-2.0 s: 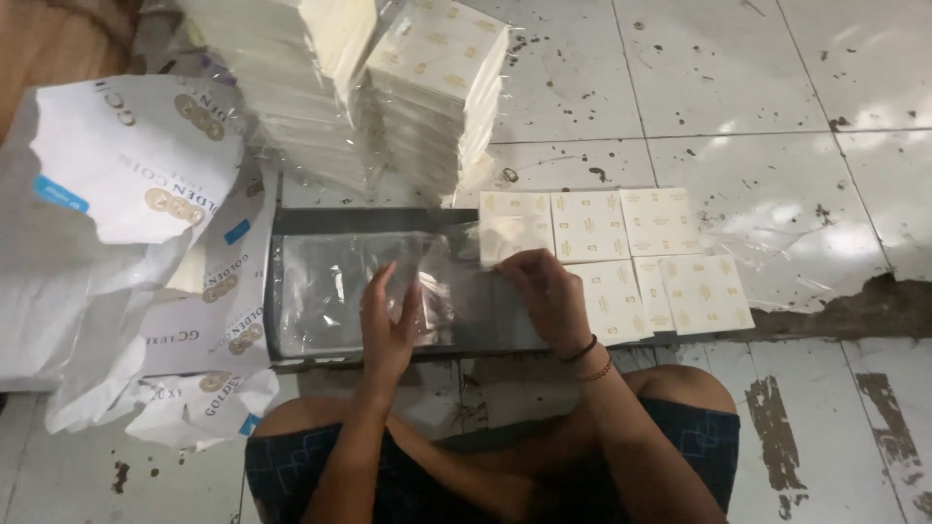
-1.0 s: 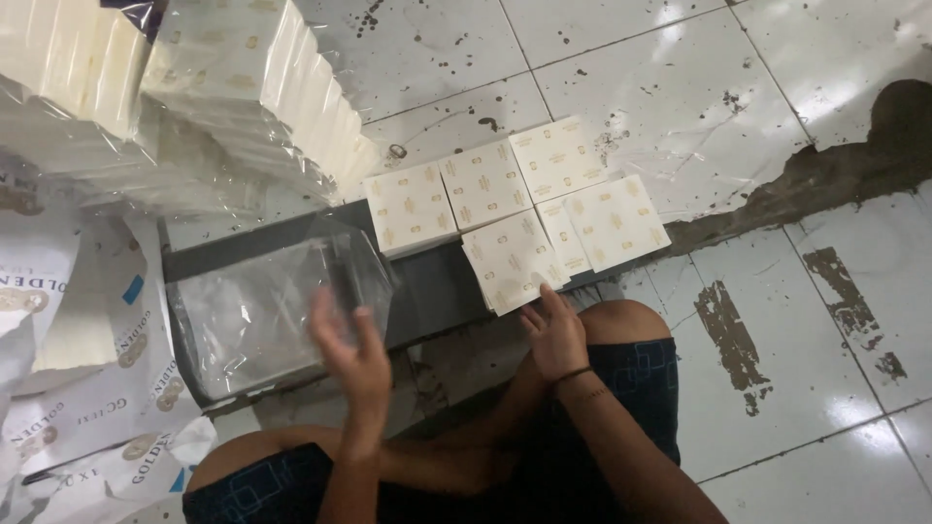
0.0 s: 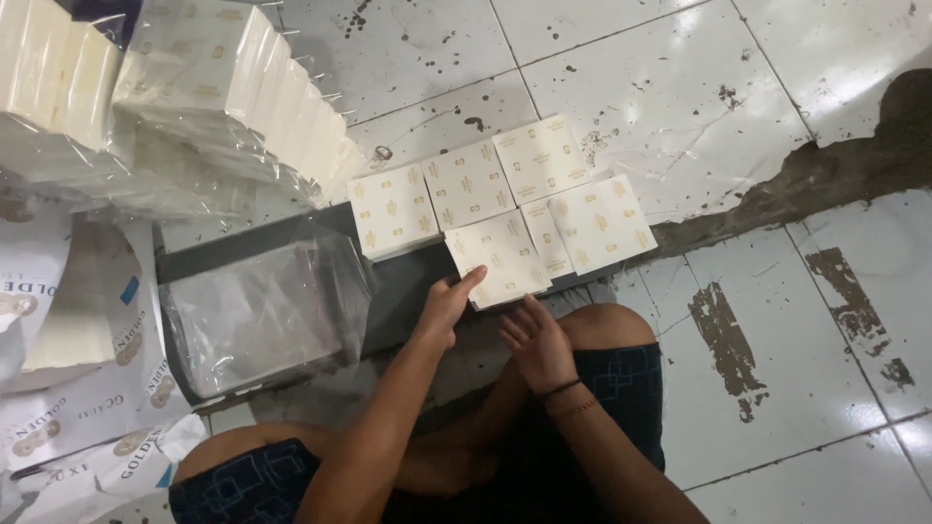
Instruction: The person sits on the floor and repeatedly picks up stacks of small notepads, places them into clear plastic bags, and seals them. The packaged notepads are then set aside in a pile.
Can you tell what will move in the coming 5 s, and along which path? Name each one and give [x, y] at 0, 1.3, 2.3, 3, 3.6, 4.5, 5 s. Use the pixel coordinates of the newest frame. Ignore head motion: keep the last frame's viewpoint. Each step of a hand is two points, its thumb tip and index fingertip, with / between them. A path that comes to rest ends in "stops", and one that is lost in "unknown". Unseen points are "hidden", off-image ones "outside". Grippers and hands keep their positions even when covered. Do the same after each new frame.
stack of cream gold-printed notepad sheets: [498, 259] [449, 275] [454, 287] [455, 284] [458, 282] [467, 368] [459, 280]
left hand: [491, 266]/[461, 282] [454, 298]/[418, 262] [457, 300]/[429, 273] [456, 310]/[431, 277] [460, 317]/[438, 273] [440, 369]/[442, 338] [451, 304]/[432, 271]
right hand: [526, 296]/[528, 304] [464, 295]/[472, 246] [469, 303]/[471, 264] [469, 297]/[472, 255] [468, 298]/[475, 258] [480, 367]/[477, 336] [471, 295]/[469, 261]

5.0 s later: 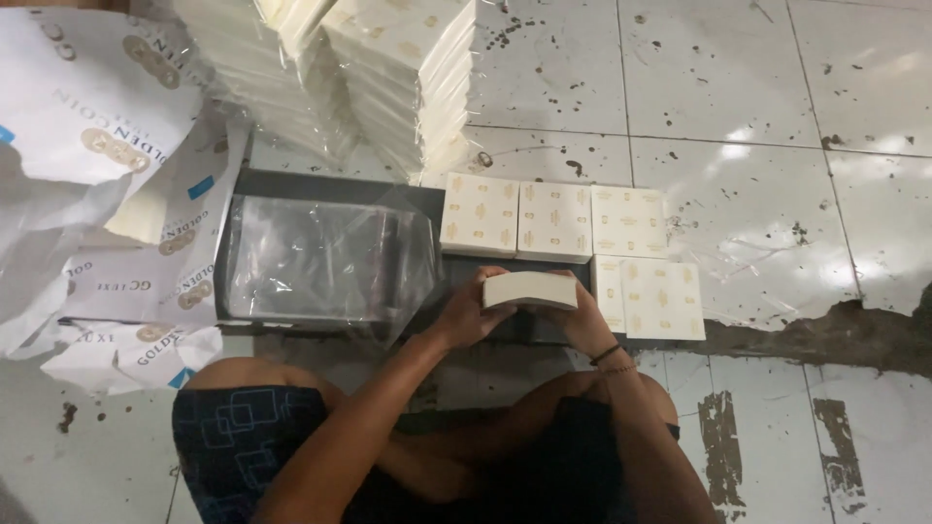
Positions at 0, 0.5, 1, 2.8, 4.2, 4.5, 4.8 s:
stack of cream gold-printed notepad sheets: [530, 291] [530, 295] [529, 292] [551, 353] [539, 360] stops
clear plastic bag: [349, 262] [349, 262] [349, 262] [364, 260] [336, 254] stops
left hand: [515, 310]/[507, 273] [524, 306]/[505, 278] [526, 306]/[508, 278] [354, 333]/[374, 288] [353, 299]/[362, 290] [397, 304]/[381, 296] [383, 308]/[379, 292]
right hand: [534, 308]/[543, 277] [554, 275]/[549, 273] [539, 302]/[543, 280] [556, 375]/[550, 353] [540, 385]/[539, 355] stops

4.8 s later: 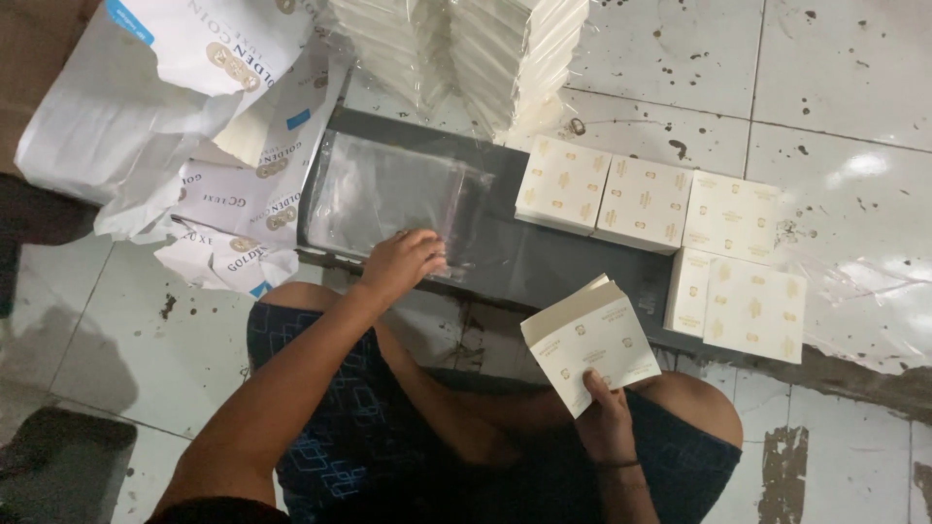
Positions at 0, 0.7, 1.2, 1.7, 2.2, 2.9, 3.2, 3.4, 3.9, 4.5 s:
stack of cream gold-printed notepad sheets: [590, 346] [515, 310] [525, 337] [501, 309] [509, 294] [505, 282] [504, 277] [500, 278] [501, 271] [519, 257]
clear plastic bag: [400, 204] [424, 208] [431, 215] [414, 213] [408, 210] [413, 207] [418, 204] [418, 205] [444, 219] [494, 217]
left hand: [442, 263]/[440, 246] [466, 267]/[461, 265] [465, 265]/[460, 263] [468, 263]/[468, 260] [467, 281]/[468, 280] [451, 266]/[450, 267] [450, 259]/[448, 261] [447, 263]/[444, 267] [487, 281]/[477, 284] [516, 281]/[493, 261]
right hand: [588, 374]/[592, 343] [520, 325]/[514, 320] [525, 347]/[523, 342] [506, 321]/[503, 319] [509, 305]/[511, 304] [505, 292]/[504, 293] [503, 288]/[501, 288] [497, 289]/[503, 288] [495, 283]/[496, 279] [511, 277]/[513, 263]

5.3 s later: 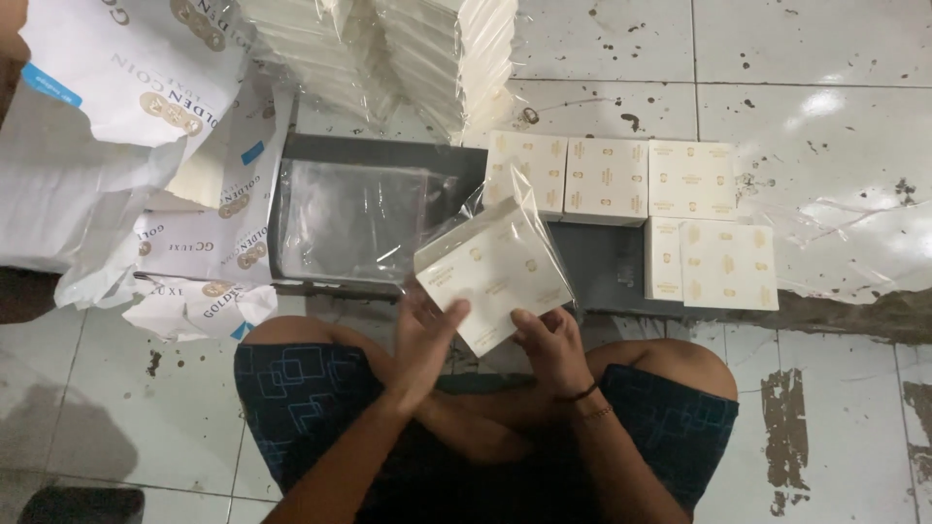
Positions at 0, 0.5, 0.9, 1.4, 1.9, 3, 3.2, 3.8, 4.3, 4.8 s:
stack of cream gold-printed notepad sheets: [492, 277] [490, 301] [487, 311] [523, 274] [556, 270] [543, 257] [524, 283] [529, 262] [543, 232] [544, 234]
clear plastic bag: [492, 255] [507, 299] [510, 308] [543, 250] [561, 270] [555, 246] [529, 263] [532, 243] [547, 216] [545, 216]
left hand: [477, 308]/[443, 276] [416, 286]/[400, 234] [489, 286]/[470, 266] [478, 256]/[478, 257] [538, 288]/[526, 245] [521, 268]/[510, 238] [498, 249]/[491, 235] [488, 198]/[491, 201] [500, 162]/[497, 162] [501, 146]/[498, 149]
right hand: [509, 308]/[509, 297] [500, 322]/[507, 327] [514, 325]/[521, 298] [526, 305]/[553, 270] [577, 280]/[578, 237] [580, 274]/[584, 244] [562, 264]/[563, 249] [562, 237]/[564, 233] [576, 205]/[585, 197] [611, 169]/[622, 153]

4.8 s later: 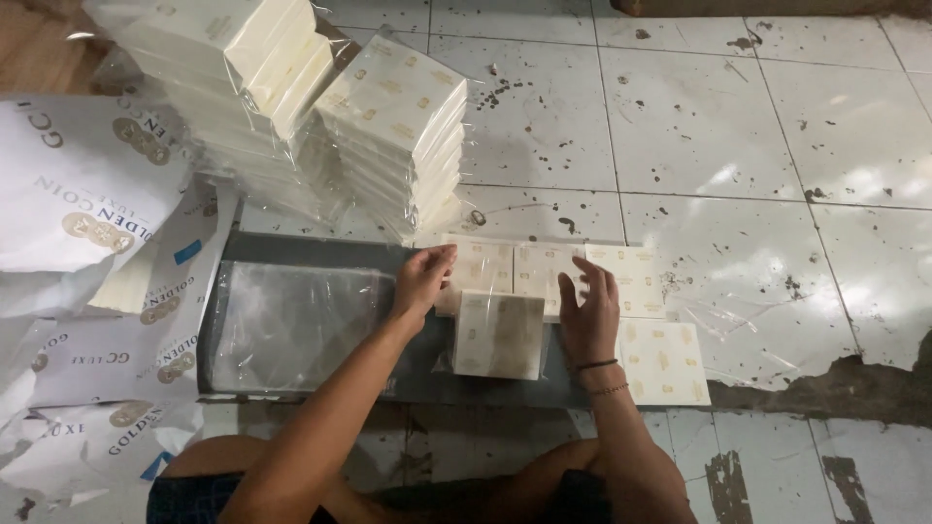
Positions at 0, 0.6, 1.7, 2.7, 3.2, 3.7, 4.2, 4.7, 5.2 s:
clear plastic bag: [499, 317] [495, 317] [503, 319] [501, 332] [501, 336] [502, 334] [496, 341] [499, 339] [500, 351]
left hand: [455, 251]/[452, 252] [454, 253]/[455, 248] [459, 269]/[455, 268] [455, 292]/[449, 285] [436, 294]/[451, 295] [447, 316]/[432, 303] [443, 324]/[418, 317] [452, 322]/[439, 322] [464, 335]/[464, 352]
right hand: [560, 278]/[568, 262] [458, 243]/[467, 247] [576, 285]/[579, 275] [547, 305]/[544, 294] [563, 306]/[549, 304] [562, 325]/[562, 314] [546, 335]/[557, 331] [547, 332]/[545, 329] [519, 388]/[531, 339]

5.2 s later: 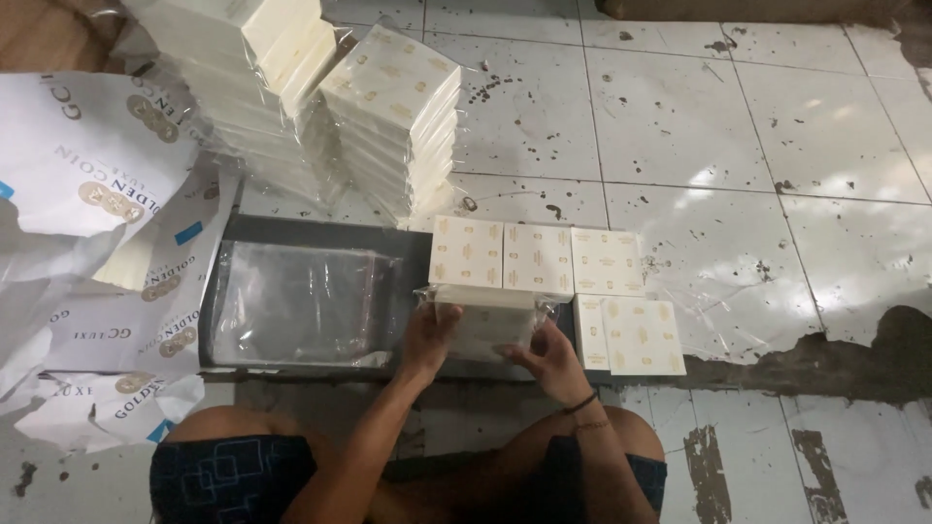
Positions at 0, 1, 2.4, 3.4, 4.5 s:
stack of cream gold-printed notepad sheets: [485, 320] [475, 327] [483, 321] [420, 57] [425, 62]
clear plastic bag: [488, 320] [475, 327] [483, 321] [420, 57] [425, 62]
left hand: [455, 305]/[454, 325] [430, 299]/[440, 311] [448, 328]/[453, 315] [327, 300]/[323, 289] [351, 305]/[327, 283]
right hand: [506, 351]/[516, 307] [552, 327]/[545, 323] [523, 331]/[517, 315] [409, 60]/[435, 116] [383, 306]/[411, 293]

